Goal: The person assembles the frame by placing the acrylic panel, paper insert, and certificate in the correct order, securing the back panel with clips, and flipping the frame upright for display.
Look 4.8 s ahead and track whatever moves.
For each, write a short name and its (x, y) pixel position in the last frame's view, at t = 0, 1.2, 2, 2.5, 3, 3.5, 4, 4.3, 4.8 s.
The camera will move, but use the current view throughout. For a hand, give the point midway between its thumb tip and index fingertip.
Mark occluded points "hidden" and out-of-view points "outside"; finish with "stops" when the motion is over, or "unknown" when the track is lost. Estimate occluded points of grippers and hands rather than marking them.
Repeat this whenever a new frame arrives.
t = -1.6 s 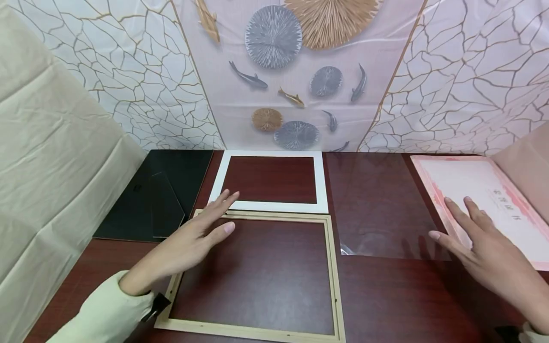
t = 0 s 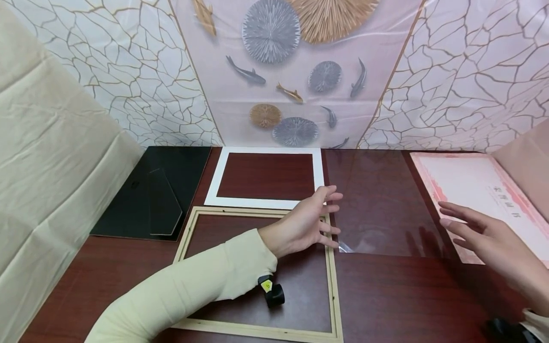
clear acrylic sheet: (379, 199) (384, 198) (383, 199) (382, 203) (380, 226) (364, 235) (340, 235) (324, 233) (300, 245)
left hand: (344, 192) (341, 193) (350, 210) (342, 212) (327, 221) (305, 225) (281, 208) (269, 200) (251, 201)
right hand: (441, 211) (444, 210) (447, 212) (442, 206) (454, 200) (451, 202) (425, 212) (407, 217) (379, 222)

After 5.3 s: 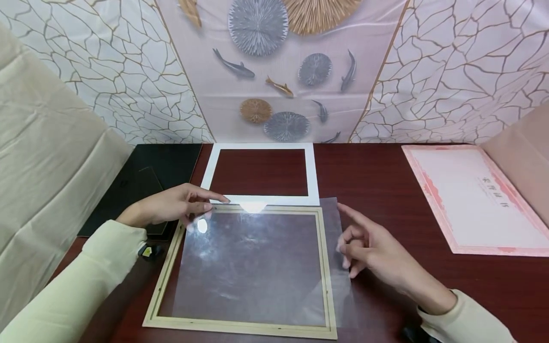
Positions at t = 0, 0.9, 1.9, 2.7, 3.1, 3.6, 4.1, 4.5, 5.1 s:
clear acrylic sheet: (264, 260) (246, 262) stops
left hand: (226, 204) (201, 207) (200, 208) (201, 207) (204, 209) (209, 218) (208, 234) (204, 259) (203, 263)
right hand: (342, 223) (326, 231) (323, 234) (327, 233) (327, 234) (326, 236) (327, 242) (327, 246) (334, 234)

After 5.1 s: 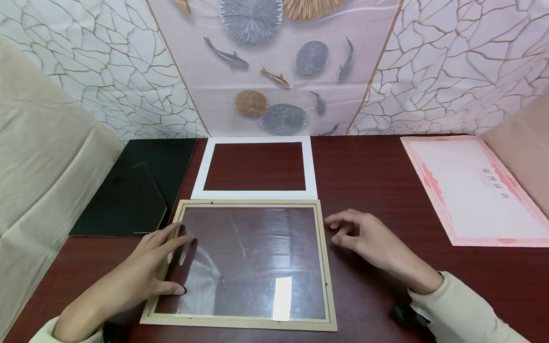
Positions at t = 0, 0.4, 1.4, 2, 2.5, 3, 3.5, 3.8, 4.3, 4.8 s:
light wooden picture frame: (244, 258) (244, 258) (244, 258) (244, 258) (244, 258) (244, 258) (244, 258) (245, 259) (248, 251) (253, 228)
clear acrylic sheet: (244, 258) (244, 258) (244, 258) (244, 258) (244, 258) (244, 258) (244, 258) (245, 259) (248, 251) (253, 228)
left hand: (199, 262) (193, 281) (192, 279) (193, 277) (193, 276) (192, 278) (192, 279) (190, 280) (195, 275) (200, 249)
right hand: (333, 230) (322, 201) (289, 174) (284, 180) (282, 182) (280, 187) (287, 200) (289, 201) (291, 199) (295, 207)

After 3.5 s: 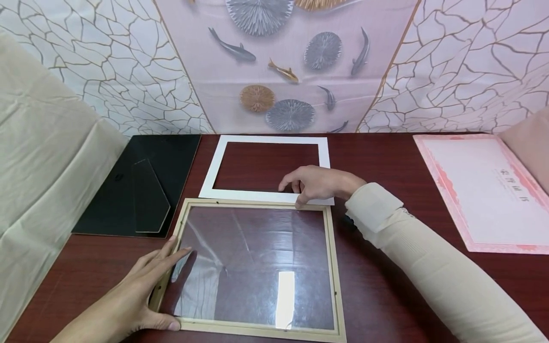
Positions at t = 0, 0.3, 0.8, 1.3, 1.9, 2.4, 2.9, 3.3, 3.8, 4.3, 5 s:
light wooden picture frame: (250, 262) (251, 262) (254, 254) (259, 230) (263, 217) (269, 201) (269, 196) stops
clear acrylic sheet: (250, 262) (251, 262) (254, 254) (259, 230) (263, 217) (269, 201) (269, 196) stops
white paper mat border: (269, 168) (270, 169) (271, 168) (273, 171) (274, 181) (279, 186) (275, 190) (270, 194) stops
left hand: (195, 282) (194, 282) (199, 277) (204, 251) (216, 237) (218, 215) (218, 211) (218, 211) (219, 212) (219, 216) (218, 219)
right hand: (294, 200) (296, 201) (299, 200) (302, 209) (307, 221) (313, 226) (308, 229) (302, 233) (301, 233) (304, 233) (308, 228)

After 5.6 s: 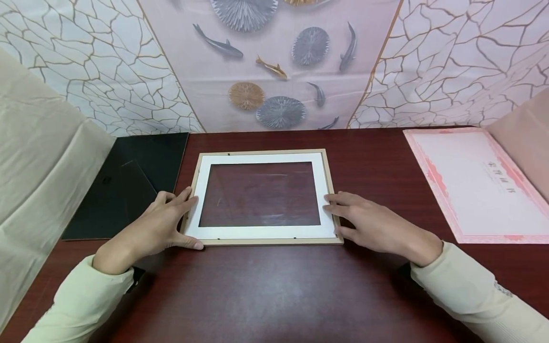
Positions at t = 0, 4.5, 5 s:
light wooden picture frame: (261, 194) (267, 207) (268, 208)
clear acrylic sheet: (261, 194) (267, 207) (268, 208)
white paper mat border: (261, 194) (267, 207) (268, 208)
left hand: (209, 221) (211, 207) (210, 202)

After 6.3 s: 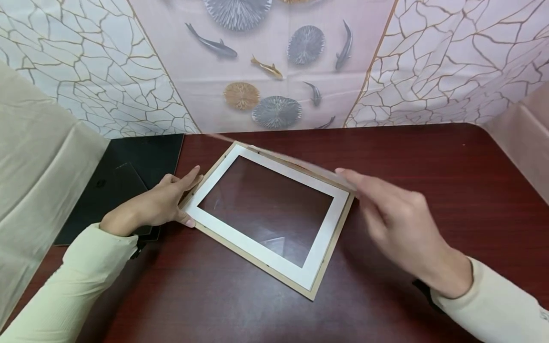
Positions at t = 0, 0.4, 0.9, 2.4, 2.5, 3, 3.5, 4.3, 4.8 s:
light wooden picture frame: (269, 209) (269, 209) (269, 209) (270, 206) (271, 206) (272, 206) (279, 205) (286, 199) (287, 198)
clear acrylic sheet: (269, 209) (267, 224) hidden hidden hidden hidden hidden hidden hidden
white paper mat border: (269, 209) (263, 239) (262, 255) hidden hidden hidden hidden hidden hidden
pink-bordered certificate: (290, 161) (274, 181) (270, 196) (270, 206) (271, 205) (272, 206) (279, 205) (286, 199) (287, 198)
left hand: (206, 194) (204, 193) (204, 191) (237, 235) (240, 238) (238, 233) (239, 216) (248, 196) (244, 216)
right hand: (357, 180) (320, 219) (309, 245) (334, 186) (333, 184) (337, 191) (346, 209) (349, 230) (341, 218)

